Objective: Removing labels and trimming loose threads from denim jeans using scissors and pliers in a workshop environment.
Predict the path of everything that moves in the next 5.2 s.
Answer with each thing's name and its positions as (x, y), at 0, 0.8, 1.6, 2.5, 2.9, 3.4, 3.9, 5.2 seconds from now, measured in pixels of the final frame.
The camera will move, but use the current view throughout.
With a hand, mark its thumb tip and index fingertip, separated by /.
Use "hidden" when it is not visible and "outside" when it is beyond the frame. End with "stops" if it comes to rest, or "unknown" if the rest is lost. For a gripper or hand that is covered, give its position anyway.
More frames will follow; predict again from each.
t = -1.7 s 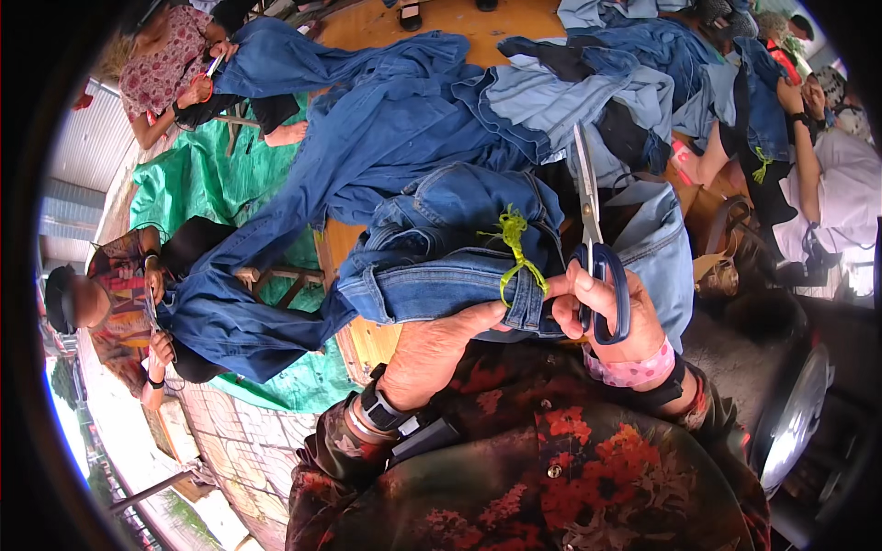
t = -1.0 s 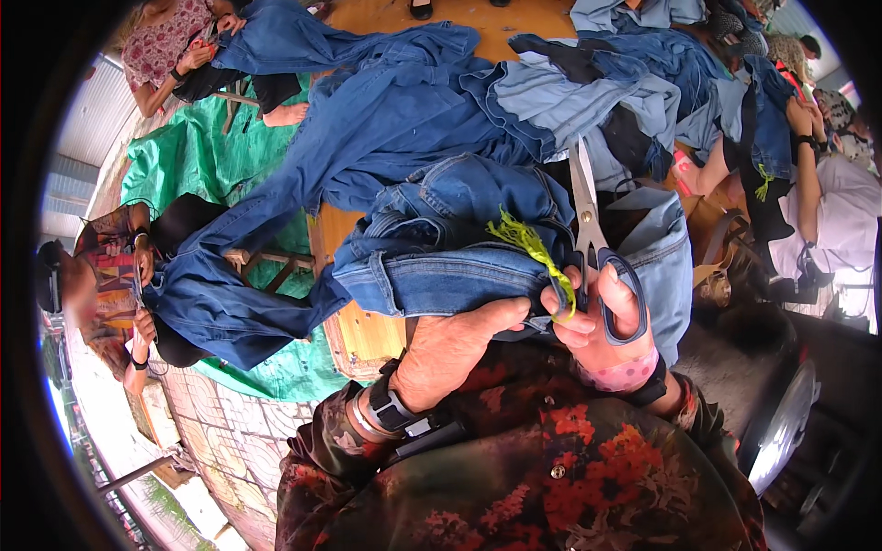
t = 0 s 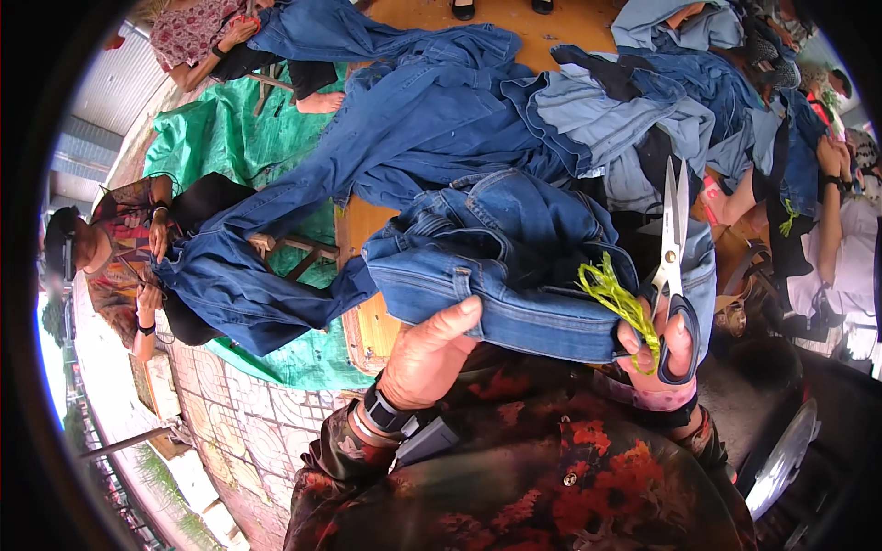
blue jeans with pale inside-out legs: (503, 269) (522, 279) (538, 278) (545, 331) (535, 328) (535, 325) (540, 329) (548, 331)
large blue-handled scissors: (670, 269) (679, 280) (715, 309) (556, 240) (616, 234) (616, 230) (601, 276) (592, 221)
left hand: (472, 305)/(473, 267) (384, 289)/(406, 260) (391, 274)/(432, 245) (477, 413)/(457, 404) (461, 342)/(466, 316) (510, 275)/(526, 274) (494, 295)/(507, 287) (542, 306)/(536, 295)
right hand: (683, 319)/(641, 314) (696, 315)/(657, 314) (715, 352)/(700, 347) (573, 287)/(592, 259) (582, 296)/(605, 272) (575, 302)/(596, 267) (562, 331)/(590, 305) (561, 285)/(590, 261)

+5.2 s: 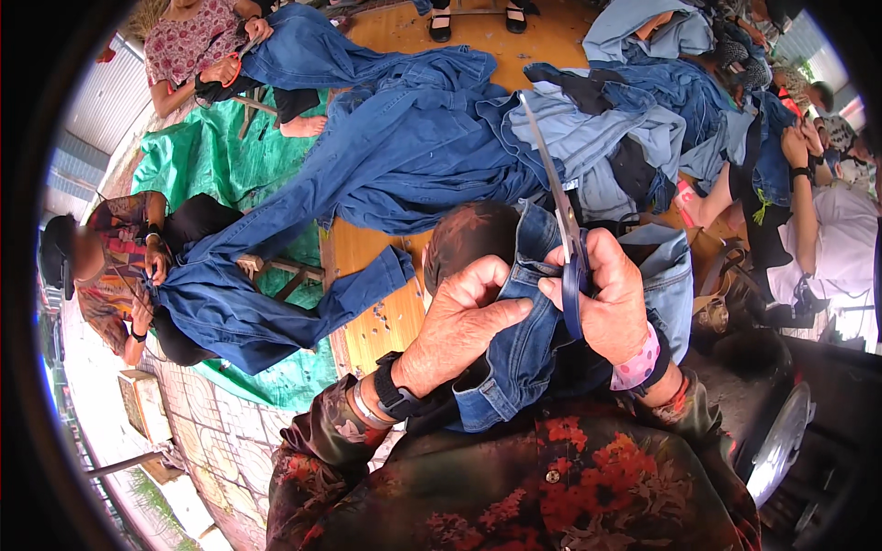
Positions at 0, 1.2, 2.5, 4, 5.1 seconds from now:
blue jeans with pale inside-out legs: (531, 331) (535, 337) (583, 315) (497, 316) (355, 102)
large blue-handled scissors: (566, 227) (567, 218) (446, 394) (726, 282) (763, 325)
left hand: (523, 307)/(517, 297) (527, 291)/(538, 284) (524, 245)/(538, 274) (251, 277)/(246, 267) (130, 95)/(151, 64)
right hand: (541, 288)/(567, 264) (562, 276)/(562, 261) (502, 404)/(502, 377) (697, 311)/(715, 306) (729, 346)/(742, 342)

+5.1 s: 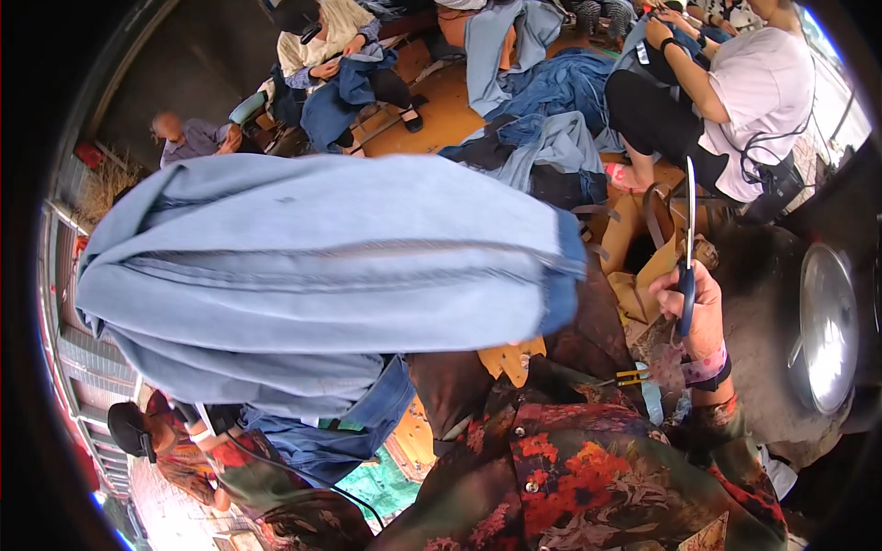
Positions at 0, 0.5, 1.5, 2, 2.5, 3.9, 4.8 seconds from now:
blue jeans with pale inside-out legs: (317, 269) (260, 313) (288, 260) (383, 188) (492, 56) (581, 155) (581, 155)
large blue-handled scissors: (688, 255) (691, 258) (620, 259) (593, 287) (628, 306) (644, 299) (639, 286)
left hand: (177, 313)/(178, 291) (168, 247)/(167, 230) (178, 189)/(190, 177) (335, 75)/(337, 67) (515, 20)/(506, 19) (377, 322)/(372, 322) (389, 284)/(387, 290)
right hand: (663, 296)/(675, 284) (669, 294)/(678, 284) (614, 297)/(624, 289) (598, 315)/(610, 296) (622, 317)/(639, 311) (629, 300)/(636, 294) (624, 298)/(631, 292)

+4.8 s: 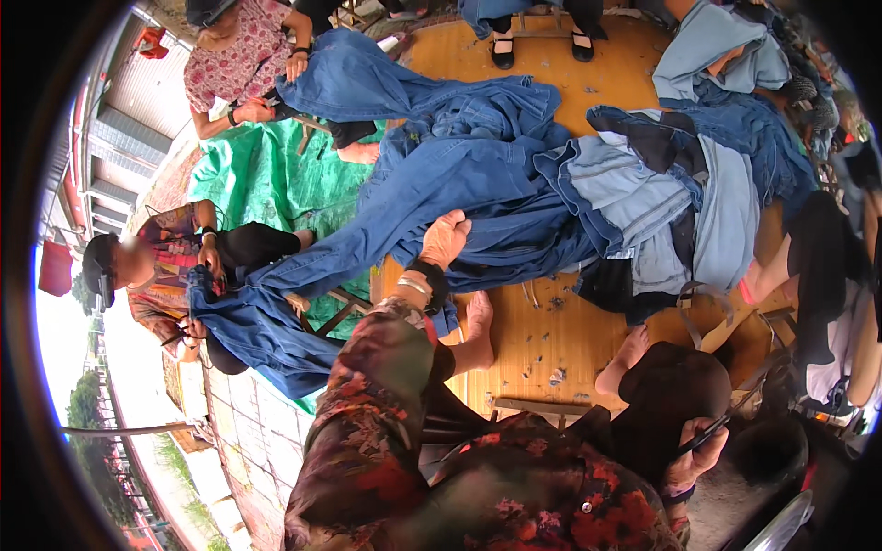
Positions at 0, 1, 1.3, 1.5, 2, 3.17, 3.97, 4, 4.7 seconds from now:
blue jeans with grey pocket lining: (503, 241) outside (704, 532) (628, 376) (639, 428) hidden (513, 531) (492, 542) (557, 375)
large blue-handled scissors: (710, 430) (716, 404) (731, 393) (764, 389) (817, 370) (811, 357) (776, 509) (774, 511) (736, 437)
yellow thread snips: hidden hidden hidden hidden (662, 506) (703, 447) hidden hidden hidden
right hand: (691, 427)/(701, 429) (653, 460)/(673, 428) (687, 430)/(693, 408) (726, 415)/(741, 389) (768, 399)/(783, 375) (805, 350)/(798, 353) (773, 488)/(779, 477) (773, 493)/(782, 477) (698, 467)/(717, 458)

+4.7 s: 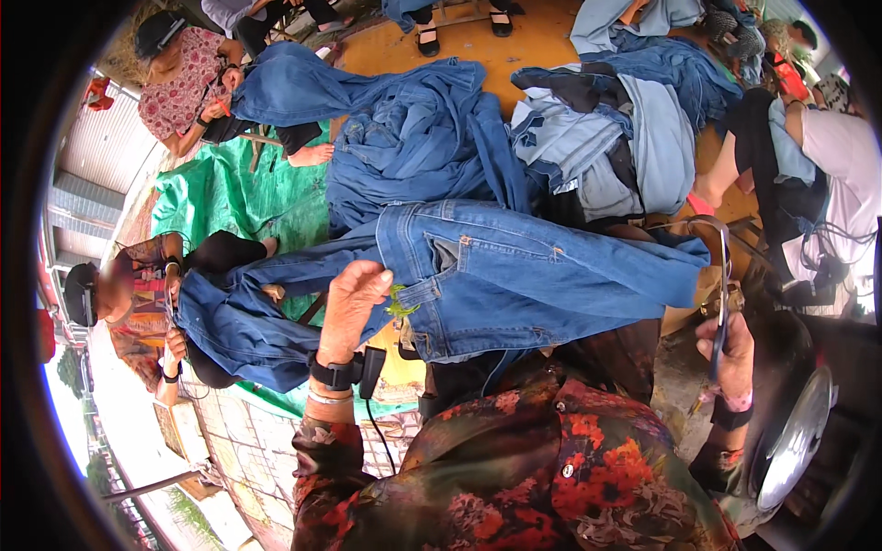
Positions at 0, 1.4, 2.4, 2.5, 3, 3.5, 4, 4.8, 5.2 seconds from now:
blue jeans with grey pocket lining: (524, 282) (543, 309) (532, 302) (532, 302) (530, 303) (531, 303) (533, 301) (514, 297) (512, 293)
large blue-handled scissors: (722, 306) (690, 250) (610, 278) (610, 278) (606, 277) (630, 263) (656, 253) (625, 293) (609, 293)
left hand: (385, 276)/(386, 274) (473, 257)/(481, 217) (534, 246)/(543, 250) (534, 247)/(543, 250) (529, 251)/(543, 246) (532, 250)/(544, 248) (523, 233)/(535, 232) (422, 287)/(410, 272) (448, 292)/(450, 280)
right hand: (696, 346)/(712, 333) (667, 283)/(689, 275) (628, 307)/(648, 272) (627, 307)/(648, 272) (621, 305)/(642, 274) (627, 298)/(649, 275) (649, 294)/(674, 267) (633, 324)/(657, 297) (621, 326)/(643, 294)

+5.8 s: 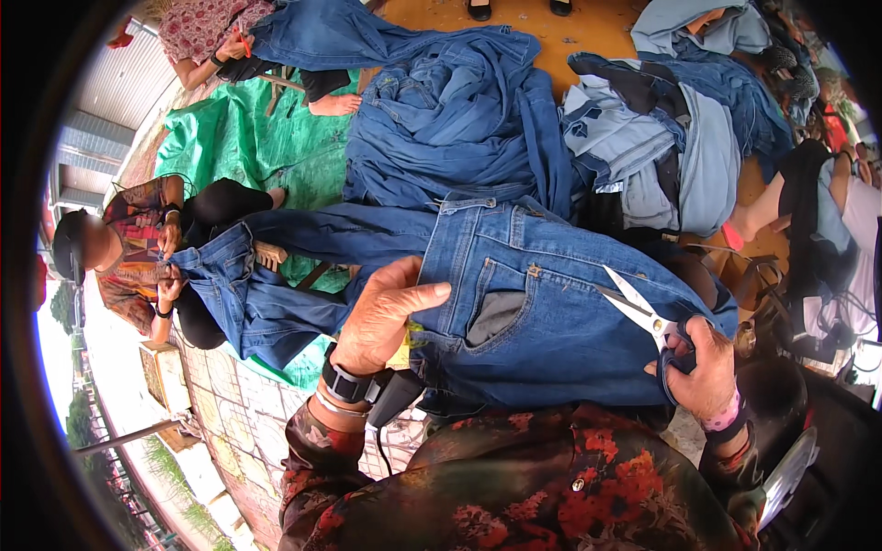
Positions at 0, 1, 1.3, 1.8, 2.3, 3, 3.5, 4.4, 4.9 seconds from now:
blue jeans with grey pocket lining: (558, 314) (556, 288) (540, 287) (528, 287) (537, 288) (597, 296) (597, 296) (557, 308) (559, 317)
large blue-handled scissors: (659, 326) (642, 368) (614, 364) (618, 365) (627, 361) (737, 406) hidden hidden hidden
yellow thread snips: hidden hidden hidden hidden hidden hidden (683, 394) (610, 302) (609, 298)
left hand: (451, 290)/(450, 275) (405, 258)/(401, 242) (398, 264)/(390, 252) (387, 261)/(367, 248) (393, 270)/(379, 252) (688, 408)/(724, 347) (666, 394)/(653, 398) (469, 301)/(469, 273) (478, 297)/(491, 264)
right hand: (654, 365)/(683, 338) (636, 383)/(641, 389) (619, 368)/(623, 369) (623, 378)/(623, 379) (632, 371)/(631, 368) (833, 446)/(816, 416) (830, 429)/(826, 392) (613, 324)/(625, 291) (611, 321)/(624, 288)

